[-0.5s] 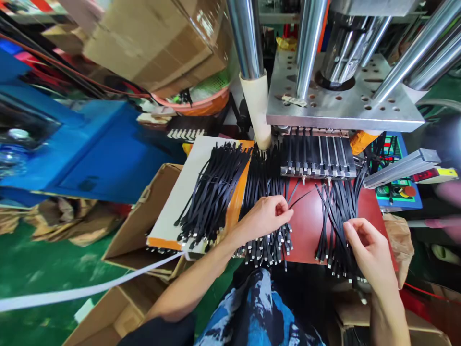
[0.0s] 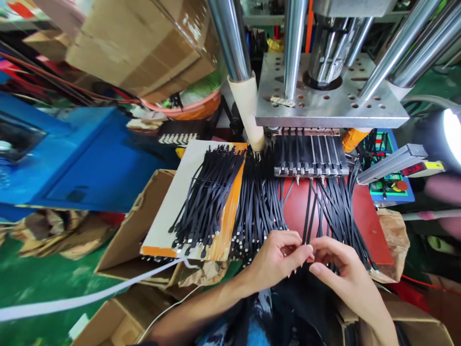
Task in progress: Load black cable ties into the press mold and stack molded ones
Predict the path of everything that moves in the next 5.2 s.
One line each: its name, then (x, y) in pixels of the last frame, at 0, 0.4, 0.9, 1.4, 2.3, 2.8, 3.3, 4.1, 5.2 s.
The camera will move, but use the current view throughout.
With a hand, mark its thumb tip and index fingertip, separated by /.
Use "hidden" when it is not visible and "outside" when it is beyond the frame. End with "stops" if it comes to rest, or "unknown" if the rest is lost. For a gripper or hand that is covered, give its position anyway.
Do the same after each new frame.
pair of black cables: (311, 219) (315, 233) (309, 233) (303, 203) (318, 195) (319, 197) hidden hidden hidden
pair of black cables: hidden hidden hidden hidden hidden hidden hidden (286, 196) (321, 230)
left hand: (316, 249)/(305, 267) (320, 232)/(323, 218) (319, 225)/(327, 222) (309, 156)/(311, 161) (316, 185)/(319, 168) (322, 187)/(322, 165) (318, 147)/(315, 136) (277, 205)/(273, 212) (333, 218)/(332, 211)
right hand: (305, 259)/(305, 258) (308, 246)/(310, 262) (312, 238)/(306, 240) (298, 243)/(308, 258) (314, 143)/(315, 141) (331, 157)/(319, 151) (322, 136)/(316, 130) (335, 224)/(336, 229) (313, 243)/(307, 253)

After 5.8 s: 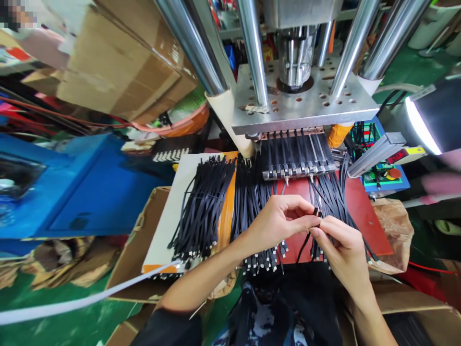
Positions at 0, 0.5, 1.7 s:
pair of black cables: (310, 233) (307, 197) (330, 183)
left hand: (329, 225)/(315, 222) (306, 150)/(301, 156) (323, 184)/(324, 162)
right hand: (313, 229)/(310, 241) (305, 231)/(317, 244) (331, 150)/(321, 143)

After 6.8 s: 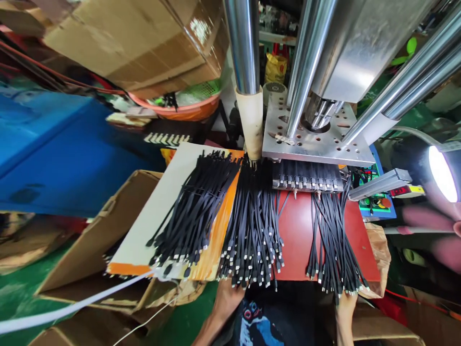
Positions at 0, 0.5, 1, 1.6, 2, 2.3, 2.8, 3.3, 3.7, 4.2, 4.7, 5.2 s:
left hand: (248, 273)/(251, 273) (237, 301)/(241, 292) (291, 230)/(297, 212) (289, 193)/(293, 177) (315, 195)/(317, 177) (313, 194)/(315, 179) (318, 194)/(319, 179) (326, 194)/(326, 179) (333, 197)/(335, 182) (336, 235)/(345, 218) (227, 261)/(231, 256) (230, 256)/(235, 260)
right hand: (336, 278)/(339, 267) (387, 292)/(386, 303) (374, 223)/(369, 229) (359, 224)/(354, 228) (360, 223)/(355, 229) (361, 222)/(355, 229) (362, 221)/(355, 229) (361, 221)/(355, 229) (362, 221)/(356, 229) (363, 221)/(356, 228) (365, 223)/(359, 228) (280, 233)/(280, 233)

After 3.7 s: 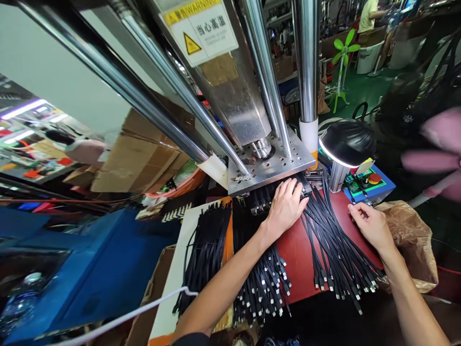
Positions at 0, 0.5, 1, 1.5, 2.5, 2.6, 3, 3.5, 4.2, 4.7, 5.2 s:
bunch of molded black cables: (279, 192) (279, 192) (279, 192) (279, 192) (279, 192) (279, 192) (279, 192) (279, 192) (279, 192) (281, 185) (267, 231)
left hand: (307, 200)/(303, 186) (307, 236)/(310, 217) (234, 300)/(237, 294) (235, 294)/(241, 297) (241, 294)/(245, 299) (241, 294)/(245, 299) (239, 292)/(243, 301) (240, 292)/(243, 298) (239, 290)/(244, 299) (237, 291)/(243, 299) (230, 298)/(221, 263)
right hand: (349, 208)/(352, 218) (350, 208)/(352, 216) (353, 209)/(355, 216) (273, 254)/(278, 254) (271, 254)/(282, 256) (271, 254)/(282, 257) (268, 254)/(281, 255) (270, 254)/(281, 253) (276, 259)/(274, 263) (272, 165)/(273, 166) (277, 238)/(273, 222)

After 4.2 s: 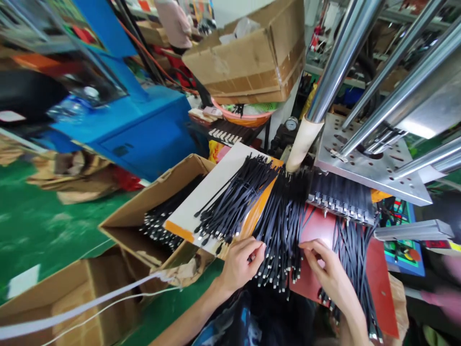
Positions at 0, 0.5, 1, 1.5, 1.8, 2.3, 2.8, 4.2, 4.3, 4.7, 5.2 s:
bunch of molded black cables: (341, 193) (336, 191) (372, 243) (333, 283) (325, 309) (304, 305) (244, 199) hidden hidden hidden hidden
pair of black cables: hidden hidden hidden hidden hidden hidden hidden (315, 253) (318, 252) (319, 286) (334, 266)
left hand: (263, 245)/(263, 255) (260, 244)/(261, 254) (297, 261)/(296, 225) (344, 333)/outside outside outside (222, 231)/(229, 212) (323, 279)/(316, 286) (326, 281)/(317, 290) (332, 276)/(329, 281) (331, 305)/(331, 322)
right hand: (309, 250)/(299, 248) (349, 171)/(345, 171) (424, 269)/(411, 247) (371, 280)/(355, 275) outside (315, 299)/(297, 280) (247, 170)/(247, 179) (331, 281)/(331, 291) (331, 284)/(331, 296) (316, 337)/outside (342, 291)/(329, 280)

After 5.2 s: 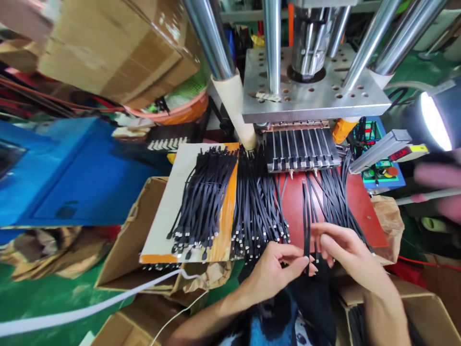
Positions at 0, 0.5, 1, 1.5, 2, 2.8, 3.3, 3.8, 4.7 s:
pair of black cables: (308, 223) (311, 228) (309, 220) (306, 219) (297, 223) (304, 201) (303, 197) (304, 202) (307, 212)
left hand: (311, 258)/(317, 270) (317, 211)/(317, 216) (317, 210)/(308, 207) (306, 205)/(310, 202) (304, 205)/(307, 213) (268, 137)/(271, 129) (269, 172)/(280, 164) (279, 181)/(284, 159) (273, 160)/(276, 146)
right hand: (316, 243)/(309, 237) (309, 233)/(303, 242) (312, 225)/(306, 222) (308, 218)/(300, 210) (294, 216)/(293, 223) (274, 144)/(283, 151) (273, 138)/(278, 143) (287, 145)/(282, 141) (290, 164)/(288, 158)

